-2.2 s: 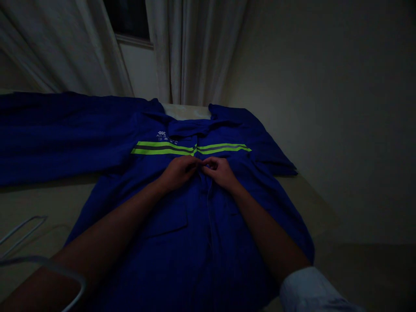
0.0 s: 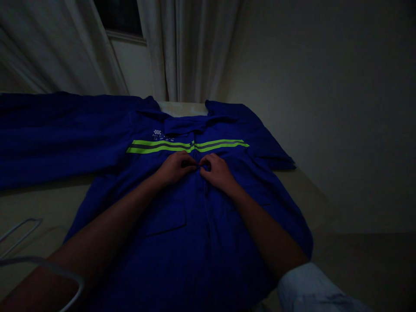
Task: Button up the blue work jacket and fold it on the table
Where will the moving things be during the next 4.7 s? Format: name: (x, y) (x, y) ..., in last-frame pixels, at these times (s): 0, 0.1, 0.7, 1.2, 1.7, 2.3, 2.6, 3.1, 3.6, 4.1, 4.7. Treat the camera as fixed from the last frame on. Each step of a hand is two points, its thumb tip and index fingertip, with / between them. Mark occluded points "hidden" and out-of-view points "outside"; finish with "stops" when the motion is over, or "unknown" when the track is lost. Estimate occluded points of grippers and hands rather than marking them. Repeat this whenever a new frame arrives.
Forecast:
right hand: (202, 169)/(199, 165) (203, 168)/(200, 165) (202, 168)/(199, 165) (200, 168)/(199, 166) (200, 168)/(196, 164) (200, 168)/(197, 165) (199, 169)/(197, 165) (197, 162)/(197, 163) stops

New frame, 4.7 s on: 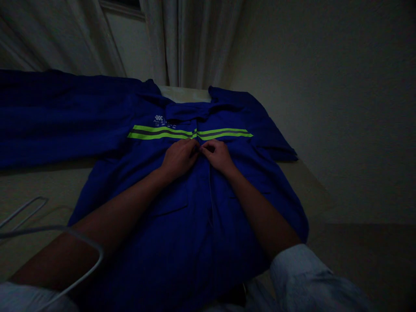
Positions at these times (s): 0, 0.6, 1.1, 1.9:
blue work jacket with reflective stripes: (200, 171) (199, 175) (201, 178) (200, 181)
left hand: (198, 152)/(198, 149) (196, 154)/(198, 153) (200, 184)/(203, 182) (201, 180)/(205, 178)
right hand: (200, 149)/(200, 151) (210, 181)/(209, 177) (214, 174)/(208, 173) (210, 179)/(206, 181)

